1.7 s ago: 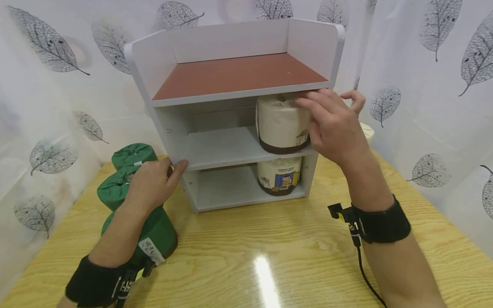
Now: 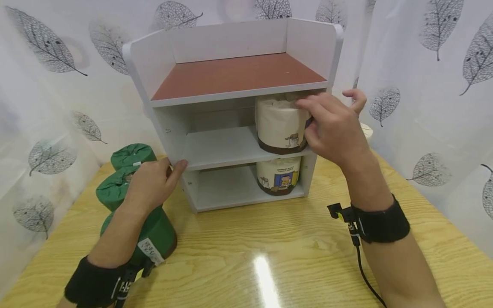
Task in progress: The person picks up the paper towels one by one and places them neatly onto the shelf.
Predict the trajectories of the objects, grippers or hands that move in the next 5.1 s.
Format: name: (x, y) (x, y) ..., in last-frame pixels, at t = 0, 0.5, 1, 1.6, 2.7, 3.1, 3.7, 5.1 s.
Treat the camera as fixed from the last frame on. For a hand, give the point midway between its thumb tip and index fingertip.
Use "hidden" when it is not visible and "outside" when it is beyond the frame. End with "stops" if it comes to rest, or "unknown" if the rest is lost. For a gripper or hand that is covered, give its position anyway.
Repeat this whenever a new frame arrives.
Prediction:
cream wrapped paper roll: (361, 138) (361, 138) (361, 138) (361, 138) (361, 138) (361, 138) (361, 138) (346, 153)
right hand: (306, 111) (297, 114) (290, 114) (284, 117) (338, 99) (352, 94) (338, 118) (341, 140)

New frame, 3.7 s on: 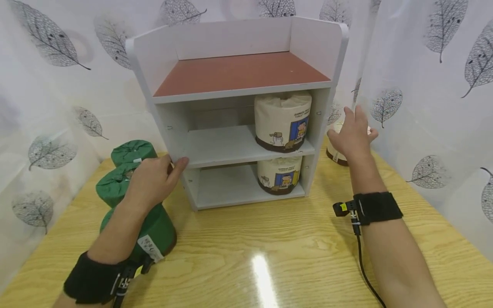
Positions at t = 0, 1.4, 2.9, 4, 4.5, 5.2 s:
cream wrapped paper roll: (346, 144) (345, 145) (392, 68) hidden (366, 58) (328, 73)
right hand: (339, 116) (342, 139) (386, 84) unknown

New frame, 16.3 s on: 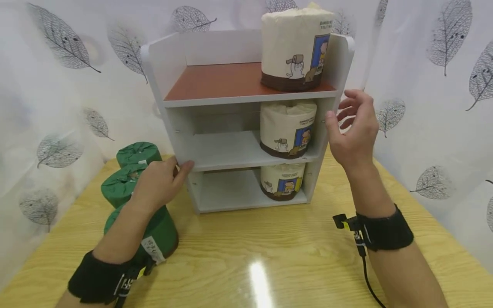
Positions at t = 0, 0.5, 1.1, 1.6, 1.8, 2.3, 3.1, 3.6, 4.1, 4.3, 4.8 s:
green wrapped paper roll: (145, 233) (145, 233) (144, 232) (146, 230) (149, 231) (173, 234) (218, 219) (224, 208) (223, 193) stops
left hand: (184, 172) (184, 178) (165, 209) (166, 218) (169, 218) (190, 221) (218, 223) (229, 213) (236, 197) (241, 188) (232, 191)
right hand: (341, 101) (326, 119) (328, 129) stops

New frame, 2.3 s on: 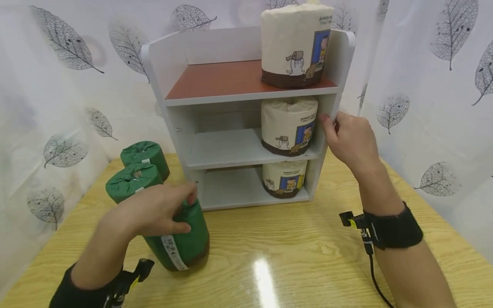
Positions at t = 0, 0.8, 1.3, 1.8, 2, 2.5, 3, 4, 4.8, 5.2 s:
green wrapped paper roll: (176, 232) (220, 217) (225, 206) (225, 192) (225, 188) (225, 188) (224, 184) stops
left hand: (192, 219) (220, 220) (230, 211) (237, 195) (243, 186) (233, 189) (229, 181) (226, 181) (228, 179) (234, 180)

